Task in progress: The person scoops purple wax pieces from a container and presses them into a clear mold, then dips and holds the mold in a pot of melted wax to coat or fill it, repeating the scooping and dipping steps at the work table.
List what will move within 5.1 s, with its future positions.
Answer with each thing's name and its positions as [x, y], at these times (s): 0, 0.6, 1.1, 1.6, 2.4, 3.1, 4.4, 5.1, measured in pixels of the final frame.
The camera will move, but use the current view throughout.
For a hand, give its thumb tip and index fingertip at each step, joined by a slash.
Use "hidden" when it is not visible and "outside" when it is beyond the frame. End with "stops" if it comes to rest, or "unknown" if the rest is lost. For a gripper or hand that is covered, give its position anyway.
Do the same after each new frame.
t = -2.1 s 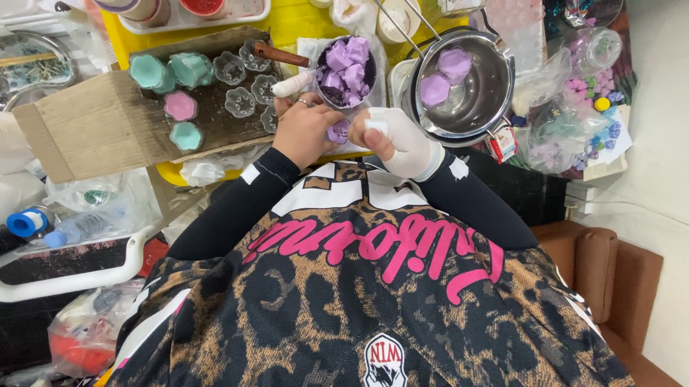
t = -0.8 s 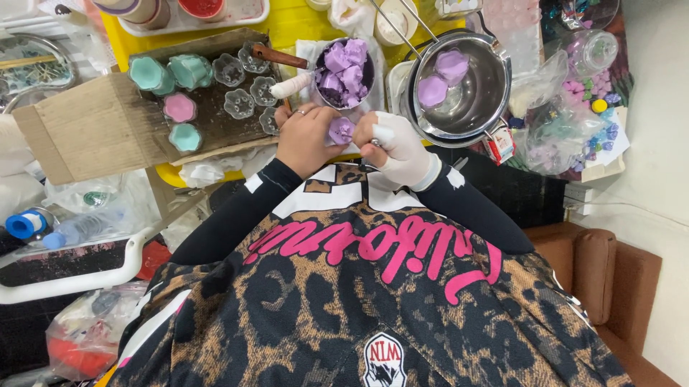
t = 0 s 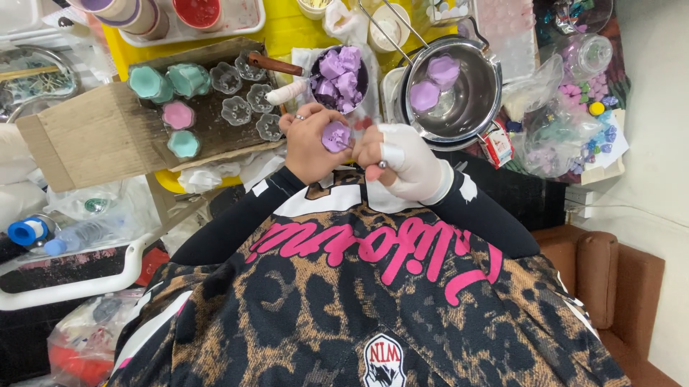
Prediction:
thin metal stirring rod: [364, 154] [358, 163] [374, 152] [376, 146] [385, 142] [390, 138] [420, 134] [384, 135]
left hand: [350, 151]/[343, 126] [352, 138]/[343, 119] [356, 152]/[352, 129] [354, 147]/[351, 126] [356, 140]/[348, 119] [363, 143]/[336, 106] [346, 152]/[326, 108] [355, 157]/[331, 125]
right hand: [361, 178]/[366, 166] [360, 211]/[363, 187] [376, 173]/[378, 164] [396, 162]/[392, 161] [435, 177]/[398, 162] [440, 169]/[405, 156] [514, 159]/[455, 151] [421, 144]/[401, 147]

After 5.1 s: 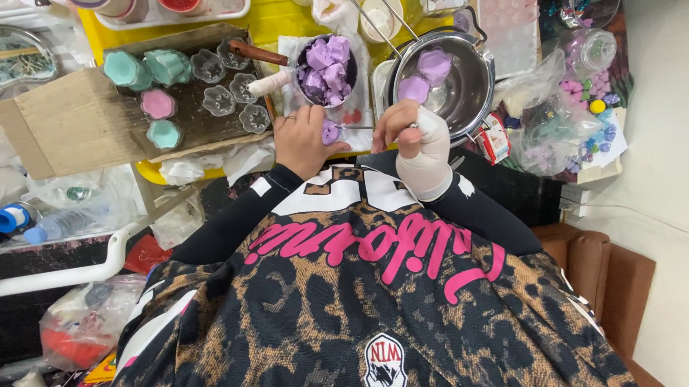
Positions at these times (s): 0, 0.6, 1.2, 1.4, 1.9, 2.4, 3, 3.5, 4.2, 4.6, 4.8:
clear flower-shaped mold with purple wax: [329, 131] [327, 135] [331, 128] [336, 120] [341, 124] [343, 126] [342, 128] [332, 124] [332, 115] [331, 112] [330, 109]
thin metal stirring rod: [374, 128] [371, 129] [407, 130] [415, 135] [401, 143] [398, 145] [397, 142] [379, 135] [341, 147] [334, 154] [330, 153]
left hand: [346, 149]/[322, 116] [333, 155]/[322, 117] [348, 139]/[337, 115] [348, 135]/[339, 102] [353, 140]/[351, 111] [353, 141]/[350, 115] [353, 141]/[349, 115] [349, 130]/[340, 111] [351, 124]/[338, 104] [353, 123]/[338, 101] [348, 121]/[334, 94]
right hand: [410, 138]/[391, 140] [409, 140]/[391, 142] [502, 147]/[443, 143] [516, 160]/[451, 151] [460, 173]/[423, 161] [447, 174]/[420, 165] [472, 158]/[418, 161] [453, 124]/[406, 156] [358, 197]/[354, 189] [334, 227]/[335, 199] [324, 246]/[326, 211]

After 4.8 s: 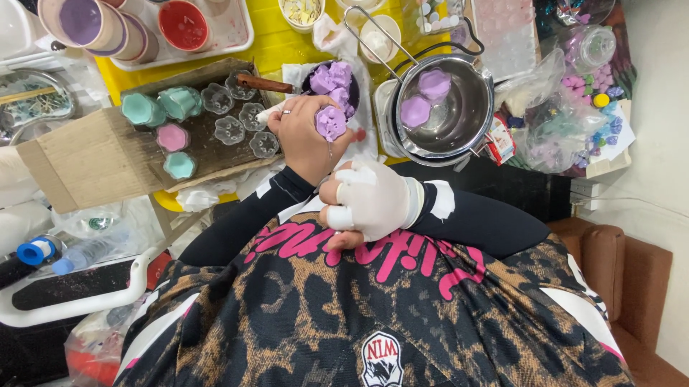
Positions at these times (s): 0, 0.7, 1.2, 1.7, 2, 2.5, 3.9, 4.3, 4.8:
clear flower-shaped mold with purple wax: [331, 123] [328, 113] [322, 108] [320, 108] [320, 108] [321, 104] [313, 97] stops
thin metal stirring rod: [332, 163] [335, 162] [355, 133] [355, 129] [354, 126] [349, 133] [349, 139] [359, 141] [352, 150]
left hand: [349, 132]/[334, 108] [335, 120]/[318, 100] [333, 131]/[303, 95] [323, 128]/[298, 90] [322, 129]/[299, 90] [315, 114]/[313, 91] [295, 82]/[310, 85] [292, 88]/[309, 90] [293, 77]/[309, 79]
right hand: [331, 252]/[331, 219] [342, 233]/[341, 202] [397, 157]/[372, 163] [394, 136]/[372, 144] [378, 139]/[368, 142] [355, 141]/[356, 145] [372, 165]/[351, 157] [372, 167]/[361, 161] [363, 177]/[359, 176]

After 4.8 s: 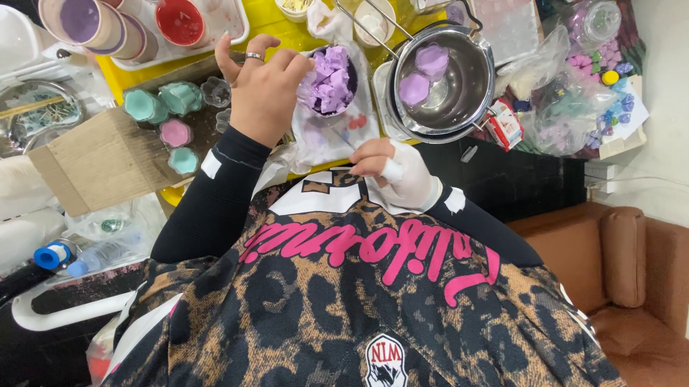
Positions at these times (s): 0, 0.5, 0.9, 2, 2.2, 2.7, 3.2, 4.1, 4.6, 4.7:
clear flower-shaped mold with purple wax: [307, 87] [308, 86] [310, 87] [317, 89] [317, 89] [318, 89] [321, 87] [343, 75] stops
thin metal stirring rod: [349, 143] [352, 127] [350, 120] [353, 127] [358, 123] [355, 132] [368, 136] stops
left hand: [286, 72]/[302, 73] [285, 75]/[305, 73] [287, 75]/[306, 75] [299, 78]/[315, 81] [298, 77]/[315, 80] [297, 85]/[320, 76] [299, 87]/[320, 73] [328, 60]/[348, 57] [328, 56]/[344, 59] [325, 54]/[342, 60]
right hand: [362, 170]/[357, 170] [367, 150]/[360, 149] [364, 149]/[353, 145] [362, 153]/[349, 142] [357, 152]/[345, 141] [352, 150]/[345, 142] [371, 155]/[360, 137] [313, 147]/[306, 125] [331, 132]/[322, 111] [347, 131]/[344, 110]

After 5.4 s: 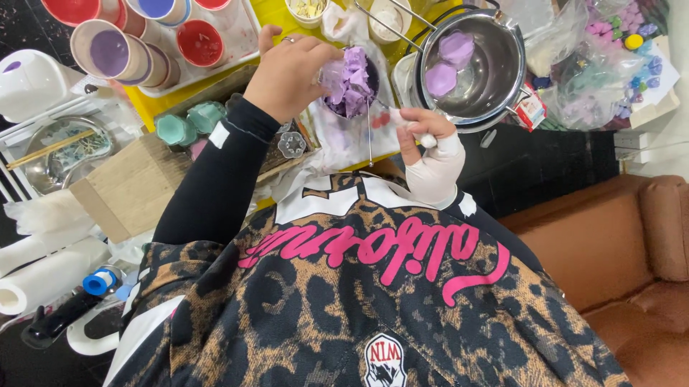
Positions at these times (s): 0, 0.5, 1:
clear flower-shaped mold with purple wax: [333, 80] [327, 83] [324, 93]
metal tool with white wrapped handle: [402, 118] [427, 104] [428, 78]
left hand: [325, 92]/[339, 57] [329, 98]/[332, 66] [345, 108]/[324, 72]
right hand: [401, 133]/[415, 127] [431, 110]/[451, 102] [446, 87]/[461, 71]

